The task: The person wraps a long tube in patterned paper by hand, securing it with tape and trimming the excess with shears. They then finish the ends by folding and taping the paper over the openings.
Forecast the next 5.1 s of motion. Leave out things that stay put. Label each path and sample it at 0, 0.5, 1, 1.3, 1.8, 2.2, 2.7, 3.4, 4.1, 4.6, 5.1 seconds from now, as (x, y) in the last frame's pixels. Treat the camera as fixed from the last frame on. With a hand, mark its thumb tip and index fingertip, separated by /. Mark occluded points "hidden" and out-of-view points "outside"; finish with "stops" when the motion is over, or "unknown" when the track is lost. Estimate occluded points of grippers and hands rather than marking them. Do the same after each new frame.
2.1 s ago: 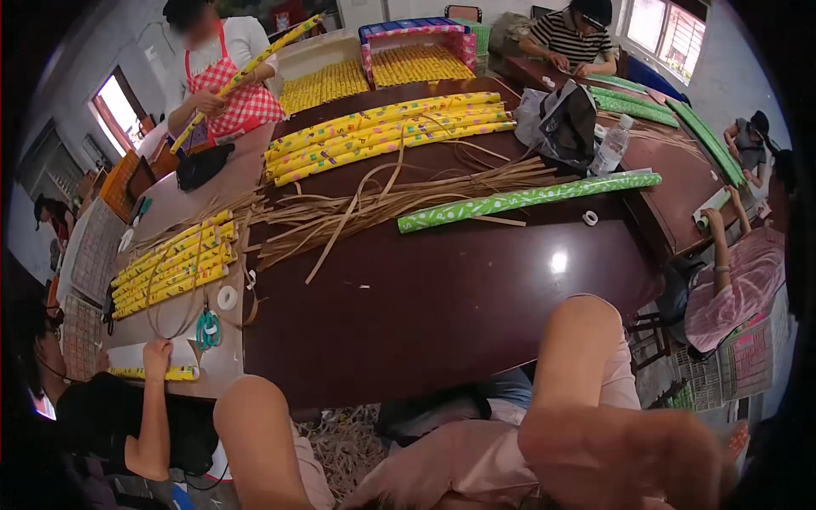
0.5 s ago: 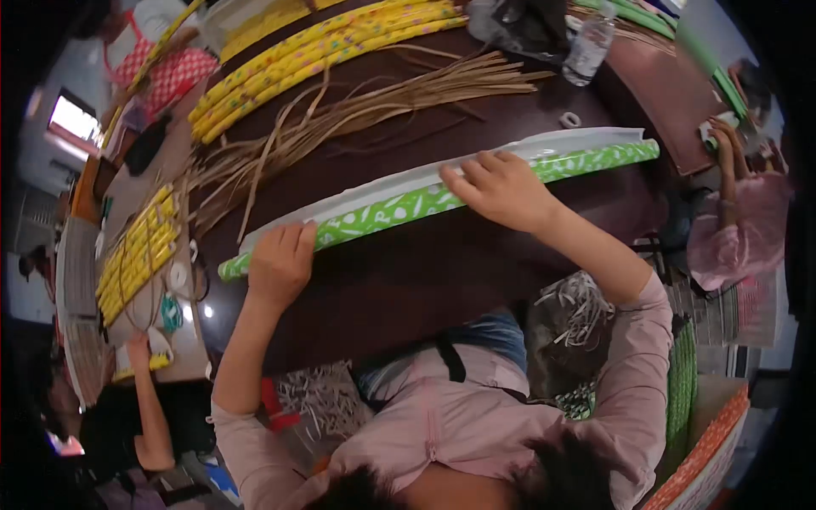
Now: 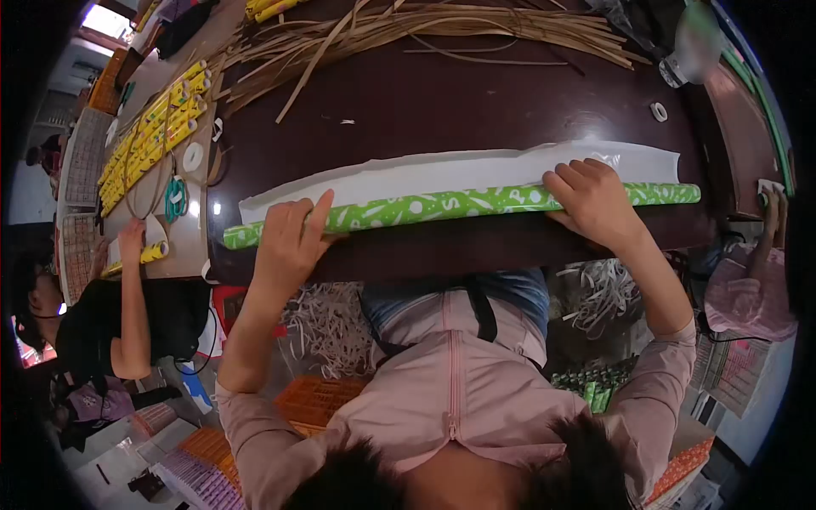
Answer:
green patterned paper-wrapped tube: (453, 204) (465, 221) (464, 224) (474, 221) (470, 220) (470, 220) (476, 228) (477, 227) (480, 207) (538, 195) (521, 207)
left hand: (325, 232)/(330, 198) (319, 241)/(329, 213) (296, 236)/(306, 217) (321, 241)/(328, 215) (316, 251)/(331, 226) (326, 237)/(335, 218) (337, 240)/(349, 214) (351, 264)/(360, 229) (304, 235)/(303, 215) (282, 247)/(291, 219) (277, 257)/(280, 222)
right hand: (553, 213)/(552, 188) (567, 232)/(567, 191) (571, 227)/(586, 200) (574, 220)/(589, 197) (570, 231)/(578, 193) (571, 225)/(581, 192) (571, 242)/(583, 207) (572, 223)/(591, 194) (596, 213)/(610, 178) (637, 212)/(650, 174) (635, 217)/(658, 192)

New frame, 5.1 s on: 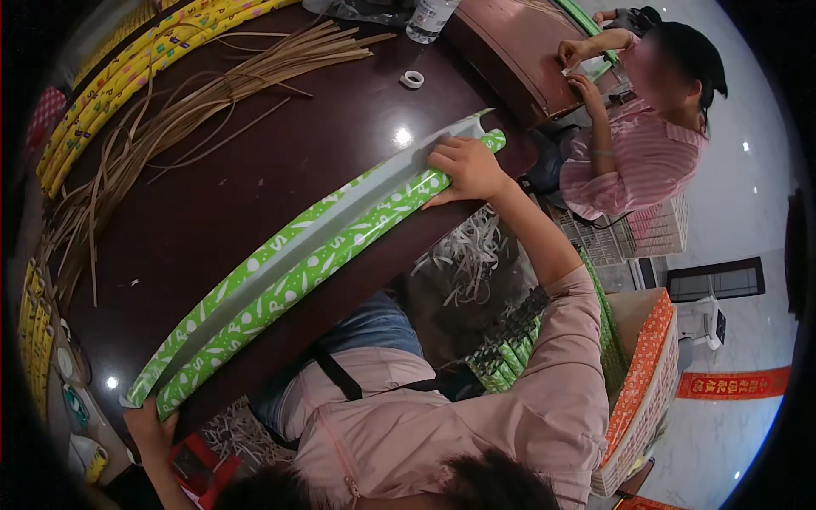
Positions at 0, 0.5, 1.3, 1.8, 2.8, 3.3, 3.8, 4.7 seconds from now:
green patterned paper-wrapped tube: (312, 265) (306, 272) (314, 282) (307, 263) (296, 278) (279, 293) (291, 286) (331, 256)
left hand: (167, 418)/(149, 390) (146, 415)/(127, 388) (112, 404)/(102, 397) (139, 405)/(124, 383) (169, 394)/(155, 371) (188, 399)/(170, 369) (193, 397)/(180, 362) (197, 391)/(181, 368)
right hand: (424, 205)/(436, 166) (434, 214)/(424, 182) (452, 247)/(437, 214) (430, 210)/(421, 174) (439, 203)/(437, 171) (411, 218)/(408, 181) (407, 222)/(400, 182) (402, 220)/(394, 193)

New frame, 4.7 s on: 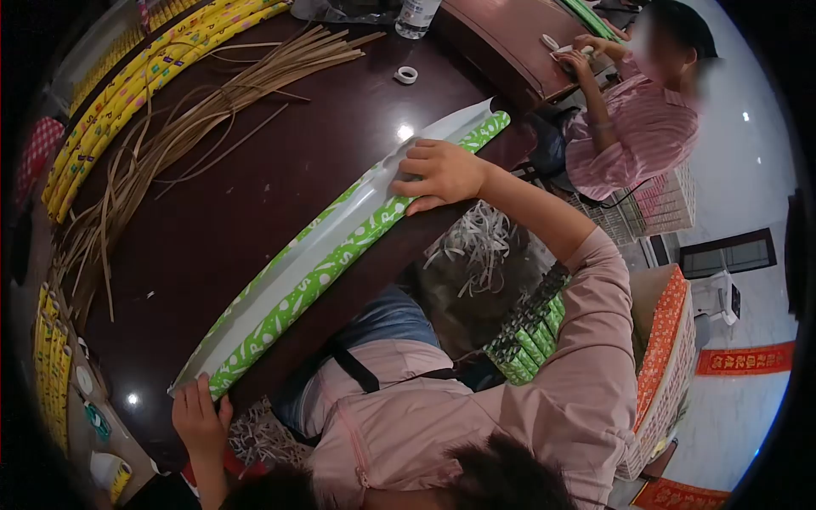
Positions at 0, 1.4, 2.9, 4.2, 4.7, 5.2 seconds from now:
green patterned paper-wrapped tube: (342, 252) (292, 296) (223, 354) stops
small white tape roll: (405, 74) (405, 74) (146, 373) (165, 368) hidden hidden
left hand: (218, 396)/(201, 374) (194, 384)/(184, 362) (189, 386)/(175, 376) (172, 389)/(165, 387) (166, 387)/(161, 386) (163, 388)/(156, 391)
right hand: (408, 212)/(398, 187) (281, 252)/(266, 256) (164, 363)/(153, 353) (180, 377)/(174, 370) (185, 363)/(177, 363) (185, 362)/(176, 362)

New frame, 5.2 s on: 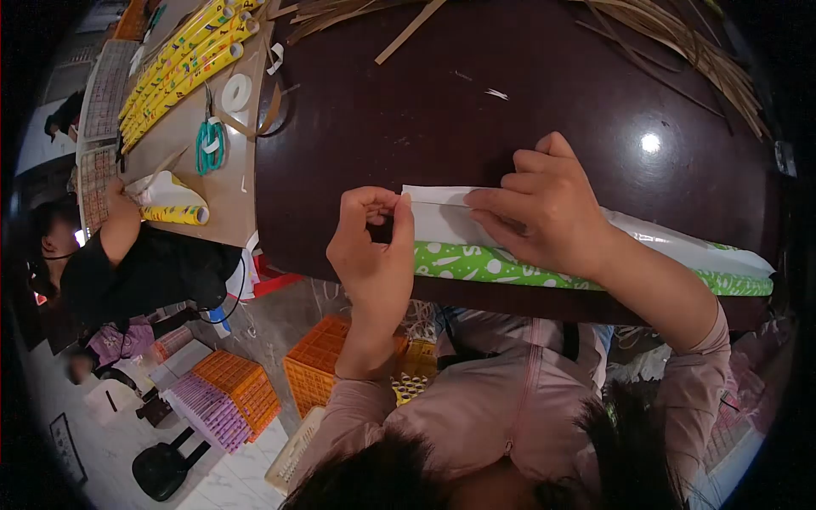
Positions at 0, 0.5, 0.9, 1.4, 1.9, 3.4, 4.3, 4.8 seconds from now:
green patterned paper-wrapped tube: (574, 272) (574, 273) (574, 272) (574, 274) (572, 274) (619, 268) (617, 267) (608, 267)
small white tape roll: hidden hidden hidden hidden hidden (696, 254) (695, 234) (694, 237)
left hand: (402, 200)/(389, 197) (404, 199)/(384, 200) (403, 196)/(386, 197) (403, 195)/(389, 197) (363, 190)/(354, 183) (469, 239)/(479, 193) (470, 241)/(488, 198) (470, 242)/(494, 201)
right hand: (486, 211)/(482, 205) (489, 206)/(480, 199) (489, 208)/(477, 198) (491, 213)/(482, 199) (489, 206)/(479, 201) (668, 244)/(688, 245) (669, 222)/(686, 221) (667, 223)/(684, 222)

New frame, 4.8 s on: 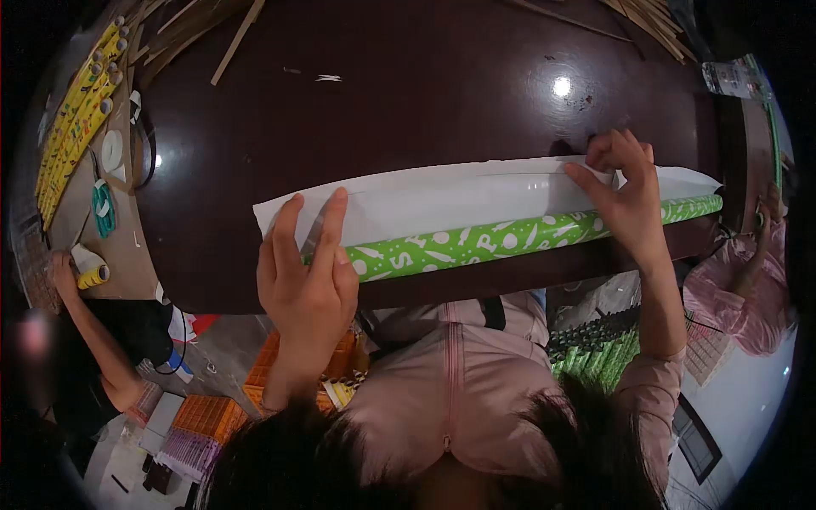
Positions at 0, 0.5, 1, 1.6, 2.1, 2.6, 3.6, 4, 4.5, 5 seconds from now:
green patterned paper-wrapped tube: (495, 237) (499, 239) (497, 239) (510, 237) (551, 232) (534, 232) (575, 221) stops
small white tape roll: (609, 177) (606, 175) (603, 173) (600, 172) (597, 172) (599, 173) (668, 187) (686, 196) (688, 192) (679, 178)
left hand: (322, 249)/(340, 197) (323, 251)/(344, 199) (314, 251)/(341, 197) (317, 244)/(311, 205) (423, 242)/(419, 190) (573, 239)/(561, 198) (568, 233)/(571, 183) (570, 233)/(564, 185) stops
right hand: (570, 168)/(592, 163) (568, 165)/(588, 160) (568, 163)/(590, 161) (571, 164)/(592, 160) (573, 168)/(593, 161) (569, 166)/(591, 162) (654, 200)/(670, 196) (675, 206)/(687, 202) (673, 197)/(685, 190) (655, 172)/(659, 168)

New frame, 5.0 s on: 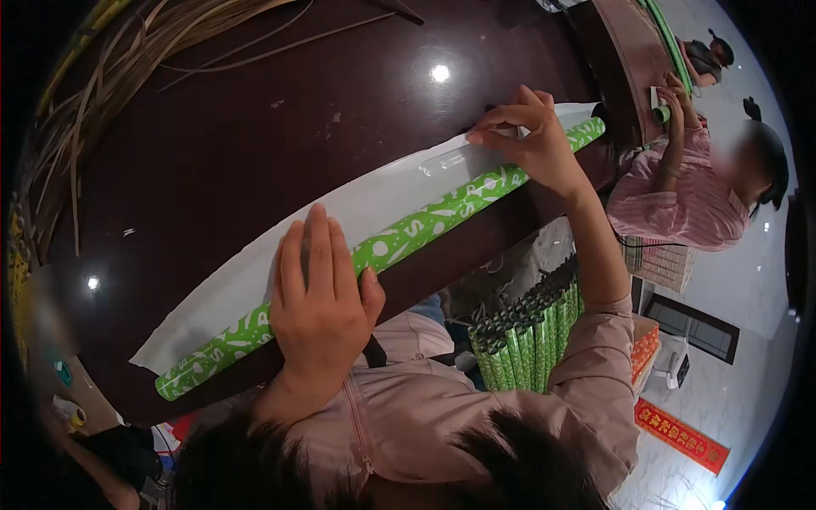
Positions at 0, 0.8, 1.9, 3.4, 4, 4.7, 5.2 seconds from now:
green patterned paper-wrapped tube: (372, 247) (380, 247) (381, 248) (377, 244) (419, 231) (423, 221) (437, 213)
small white tape roll: (510, 131) (509, 135) (503, 132) (492, 143) (539, 136) (581, 131) (578, 124)
right hand: (473, 141)/(480, 132) (474, 145)/(482, 138) (472, 138)/(482, 130) (472, 137)/(486, 132) (512, 155)/(503, 138) (559, 135)/(572, 126) (554, 125)/(566, 120)

